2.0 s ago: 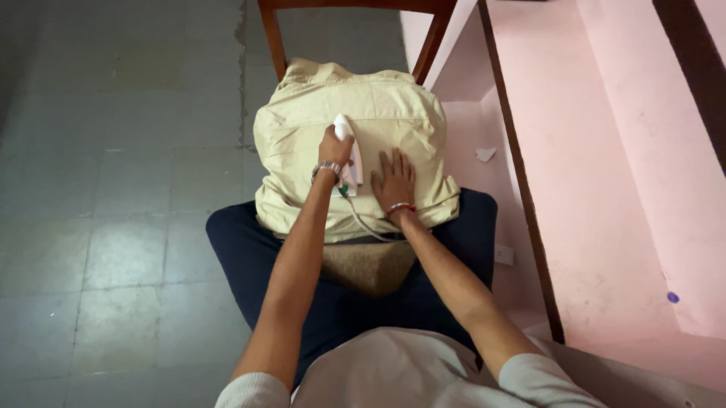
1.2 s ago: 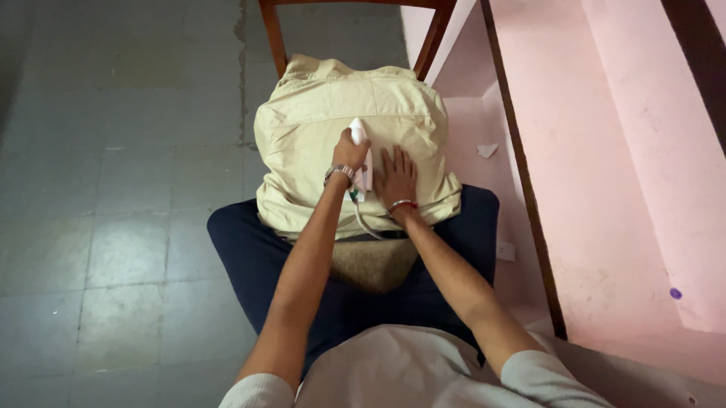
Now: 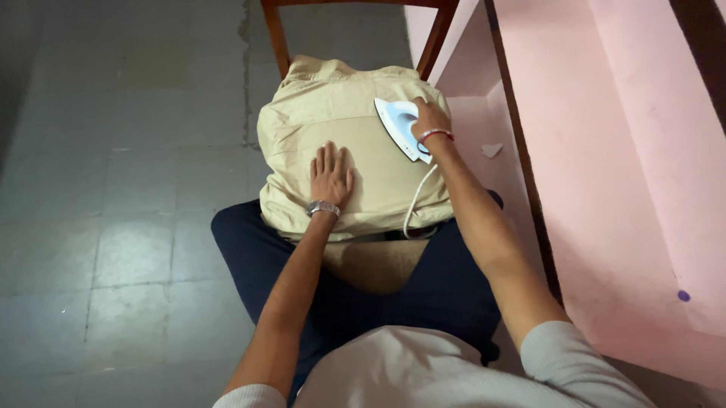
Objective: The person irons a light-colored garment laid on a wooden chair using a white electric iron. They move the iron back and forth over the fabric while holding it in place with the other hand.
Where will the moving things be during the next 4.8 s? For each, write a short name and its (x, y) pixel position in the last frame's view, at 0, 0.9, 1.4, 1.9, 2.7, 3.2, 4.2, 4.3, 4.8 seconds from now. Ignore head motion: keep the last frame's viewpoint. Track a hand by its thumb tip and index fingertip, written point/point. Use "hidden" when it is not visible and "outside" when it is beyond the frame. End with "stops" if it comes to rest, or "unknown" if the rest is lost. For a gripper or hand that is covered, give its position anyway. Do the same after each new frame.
white electric iron: (405, 128) (386, 164) (396, 138) (386, 173) (386, 146) (389, 156) (400, 164) (402, 153) (403, 146)
right hand: (420, 119)/(413, 103) (392, 167)/(398, 151) (397, 141)/(407, 123) (386, 176)/(398, 163) (385, 149)/(398, 134) (386, 158)/(403, 145) (396, 163)/(415, 152) (398, 152)/(415, 142) (398, 145)/(415, 131)

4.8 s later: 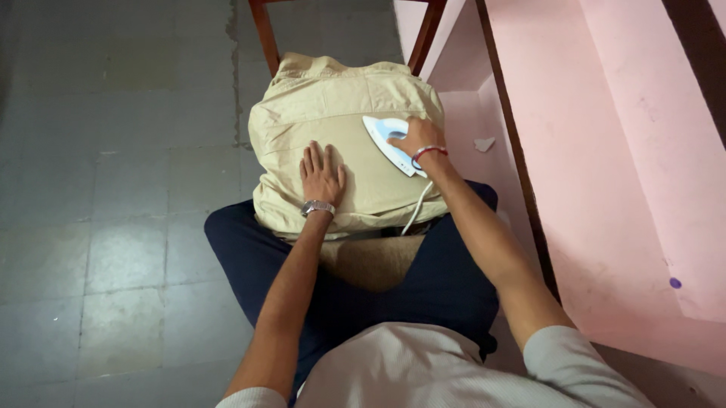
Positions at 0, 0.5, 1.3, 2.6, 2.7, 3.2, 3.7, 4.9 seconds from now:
white electric iron: (394, 143) (376, 172) (371, 148) (373, 168) (373, 178) (380, 167) (402, 134) (431, 138)
right hand: (389, 142)/(405, 127) (373, 176)/(391, 163) (368, 150)/(386, 137) (373, 171)/(389, 158) (372, 180)/(388, 169) (379, 167)/(395, 157) (398, 132)/(412, 121) (426, 131)/(442, 128)

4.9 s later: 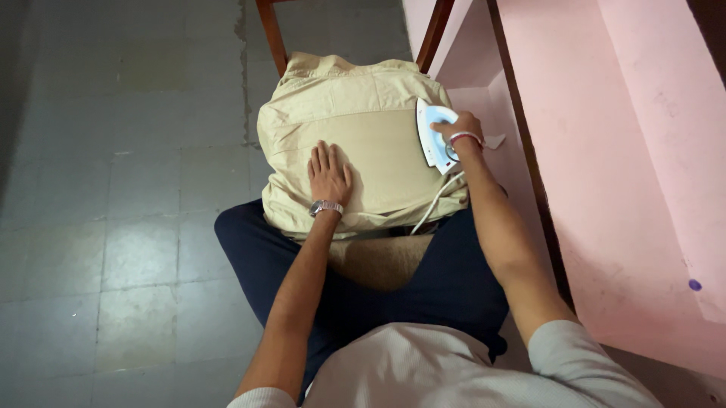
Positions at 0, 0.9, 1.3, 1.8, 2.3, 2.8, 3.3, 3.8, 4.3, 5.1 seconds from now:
white electric iron: (437, 135) (412, 169) (425, 133) (406, 167) (389, 165) (389, 137) (384, 160) (407, 127) (417, 126) (388, 182)
right hand: (431, 128)/(448, 124) (411, 170)/(426, 161) (418, 129)/(437, 122) (403, 167)/(420, 155) (385, 164)/(404, 154) (383, 137)/(401, 126) (380, 161)/(401, 149) (401, 123)/(422, 114) (410, 122)/(431, 117) (385, 186)/(403, 174)

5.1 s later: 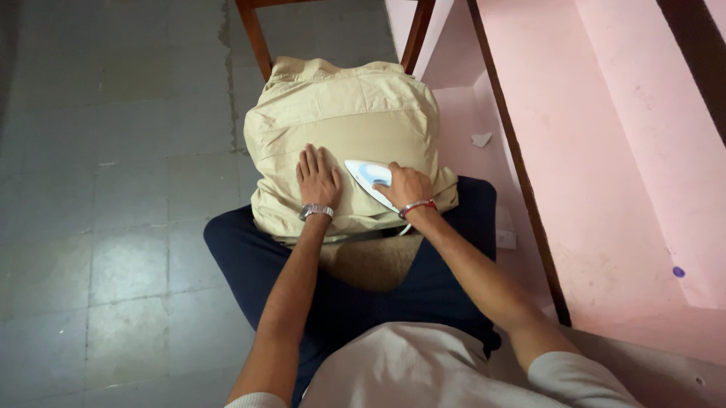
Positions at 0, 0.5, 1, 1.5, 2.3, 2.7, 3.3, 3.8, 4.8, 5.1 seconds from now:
white electric iron: (377, 182) (362, 145) (352, 156) (347, 162) (348, 170) (342, 180) (312, 157) (316, 178) (302, 182) (295, 164)
left hand: (334, 168)/(319, 147) (334, 168)/(315, 146) (332, 172)/(312, 144) (335, 185)/(313, 159) (368, 178)/(328, 156) (348, 184)/(322, 163) (307, 154)/(288, 142) (311, 177)/(296, 174) (301, 172)/(294, 181) (292, 149)/(284, 159)
right hand: (374, 186)/(391, 174) (357, 146)/(374, 133) (350, 159)/(367, 144) (344, 159)/(359, 148) (373, 159)/(384, 140) (370, 162)/(388, 138) (372, 160)/(388, 136) stops

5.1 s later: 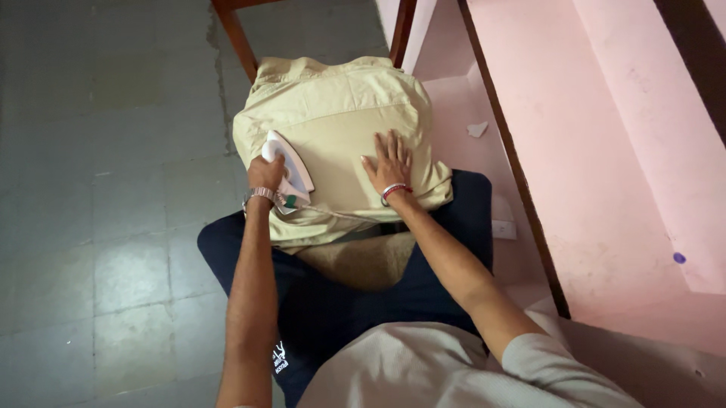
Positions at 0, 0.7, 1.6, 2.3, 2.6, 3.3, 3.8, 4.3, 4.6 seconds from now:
white electric iron: (286, 169) (289, 176) (295, 185) (289, 169) (307, 172) (313, 168) (328, 172) (321, 161) (308, 163)
left hand: (281, 154)/(274, 164) (281, 159)/(283, 173) (291, 173)/(290, 185) (283, 151)/(288, 161) (307, 160)/(308, 167) (313, 156)/(313, 159) (333, 164)/(332, 170) (321, 147)/(325, 154) (304, 146)/(306, 154)

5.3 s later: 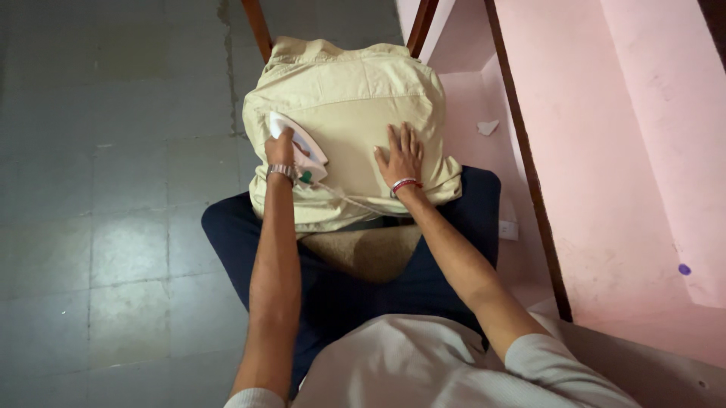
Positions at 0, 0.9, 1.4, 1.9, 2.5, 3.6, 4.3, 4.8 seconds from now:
white electric iron: (297, 146) (323, 142) (297, 152) (317, 170) (317, 147) (364, 160) (360, 159) (366, 143)
left hand: (289, 128)/(295, 135) (321, 126)/(325, 134) (291, 135)/(294, 140) (315, 161)/(317, 165) (316, 129)/(317, 142) (349, 141)/(359, 149) (348, 163)/(338, 156) (342, 155)/(336, 151)
right hand: (376, 150)/(391, 124) (376, 147)/(392, 124) (377, 149)/(392, 123) (377, 148)/(392, 123) (376, 148)/(391, 122) (386, 153)/(389, 141) (360, 161)/(369, 158) (366, 153)/(378, 128)

